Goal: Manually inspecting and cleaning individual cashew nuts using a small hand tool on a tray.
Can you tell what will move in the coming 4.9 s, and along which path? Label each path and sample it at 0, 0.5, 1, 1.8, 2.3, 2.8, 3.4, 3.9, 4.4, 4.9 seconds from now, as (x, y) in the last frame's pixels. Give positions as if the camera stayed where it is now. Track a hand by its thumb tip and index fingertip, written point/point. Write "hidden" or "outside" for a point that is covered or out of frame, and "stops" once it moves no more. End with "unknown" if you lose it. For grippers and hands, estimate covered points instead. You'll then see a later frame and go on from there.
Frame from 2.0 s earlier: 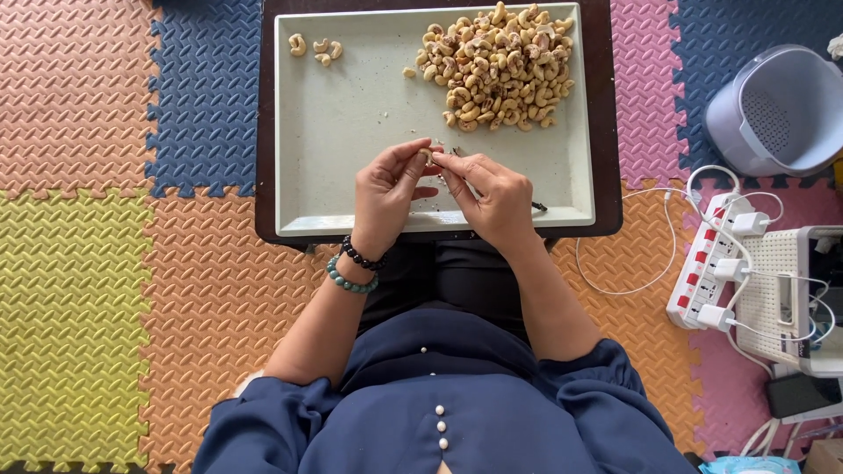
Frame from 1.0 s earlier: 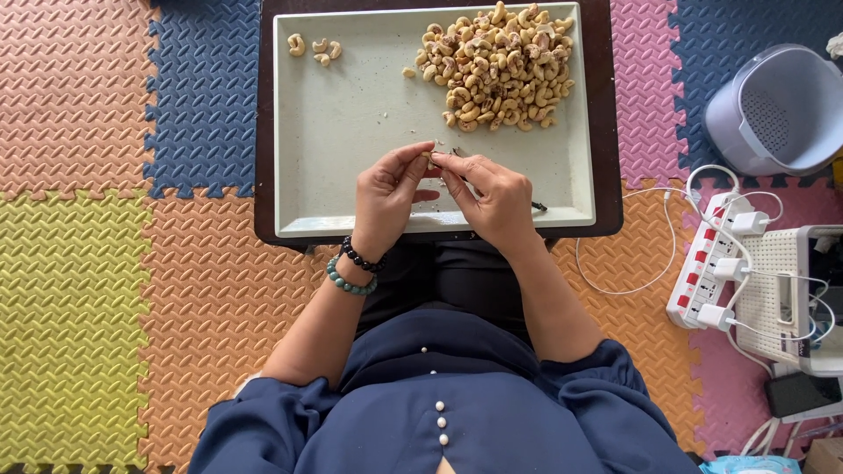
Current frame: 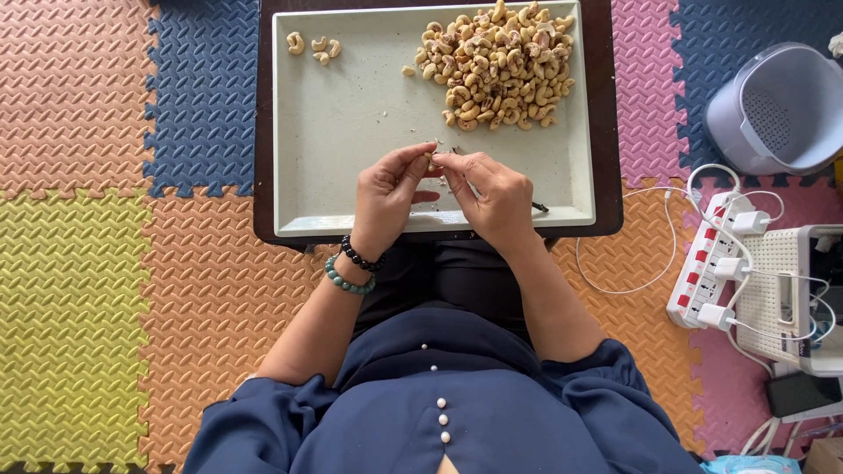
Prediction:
cashew nut: (429, 158) (429, 155) (430, 156) (428, 157) (428, 158) (428, 158) (364, 93) (310, 37) stops
cashew nut: (407, 71) (407, 71) (407, 71) (407, 71) (407, 71) (407, 71) (407, 71) (410, 69) (439, 149) (441, 151)
left hand: (421, 157)/(431, 142) (418, 157)/(427, 141) (419, 158)/(428, 140) (418, 158)/(425, 140) (420, 157)/(426, 140) (417, 154)/(423, 156) (333, 60)/(331, 34) (405, 81)/(415, 64) (434, 154)/(437, 134) (438, 161)/(435, 144)
right hand: (445, 166)/(434, 157) (443, 168)/(431, 159) (444, 167)/(435, 156) (447, 166)/(434, 157) (444, 171)/(431, 161) (447, 168)/(435, 154) (450, 167)/(442, 150) (455, 160)/(451, 139) (455, 157)/(446, 141) (453, 158)/(444, 147)

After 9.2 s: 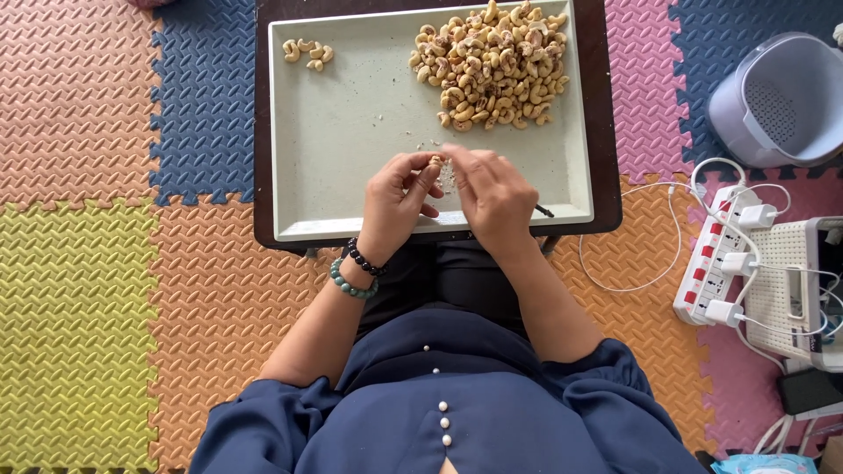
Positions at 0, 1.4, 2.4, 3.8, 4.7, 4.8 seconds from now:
cashew nut: (436, 161) (347, 60) stops
left hand: (432, 164)/(437, 153) (407, 62)/(413, 59) (435, 158)/(427, 154) (433, 163)/(430, 142) (422, 150)/(434, 144) (425, 152)/(434, 144)

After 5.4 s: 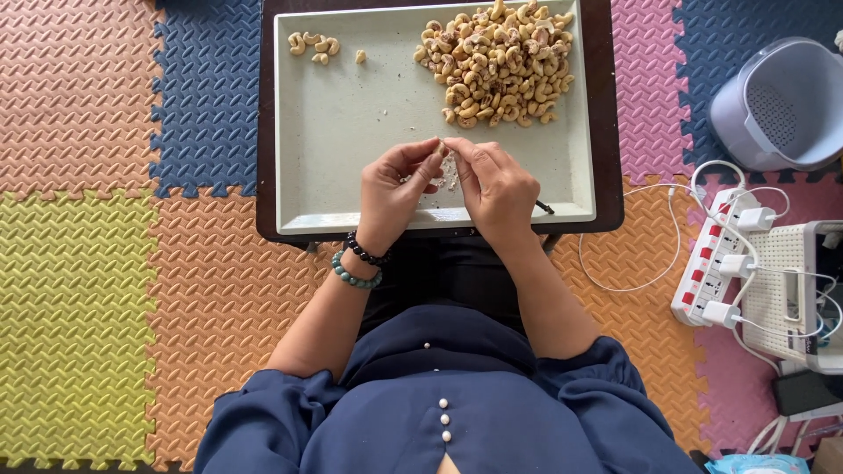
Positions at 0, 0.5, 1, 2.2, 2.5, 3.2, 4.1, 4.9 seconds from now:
cashew nut: (441, 147) (437, 149) (438, 151) (340, 45) stops
cashew nut: hidden hidden hidden (422, 40) (428, 73) (440, 149) (436, 144) (432, 147)
left hand: (436, 158)/(434, 142) (432, 153)/(437, 141) (433, 156)/(437, 145) (412, 56)/(420, 47) (423, 84)/(428, 64) (435, 160)/(434, 140) (428, 148)/(434, 141) (426, 151)/(432, 148)

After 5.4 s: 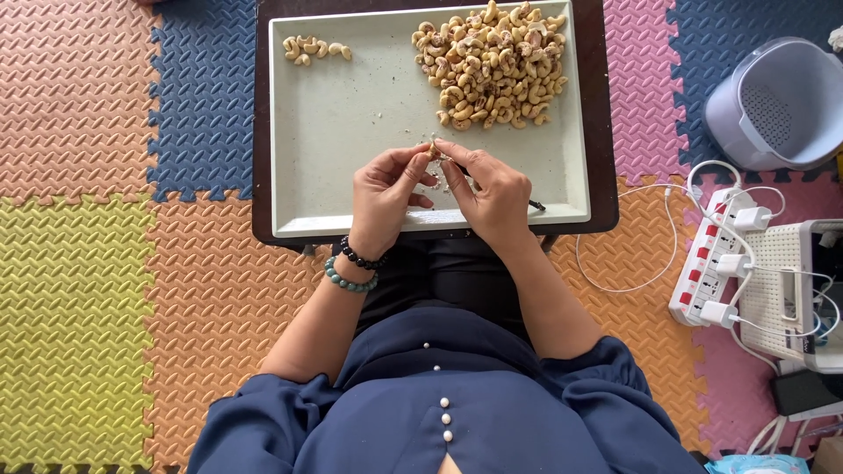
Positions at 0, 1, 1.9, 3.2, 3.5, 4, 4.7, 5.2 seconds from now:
cashew nut: (432, 150) (427, 152) hidden (308, 55) stops
left hand: (422, 155)/(427, 148) (421, 155)/(426, 154) (337, 66)/(339, 60) (428, 163)/(430, 141) (426, 164)/(429, 146) (425, 163)/(429, 149) (426, 165)/(426, 146) (424, 160)/(427, 138)

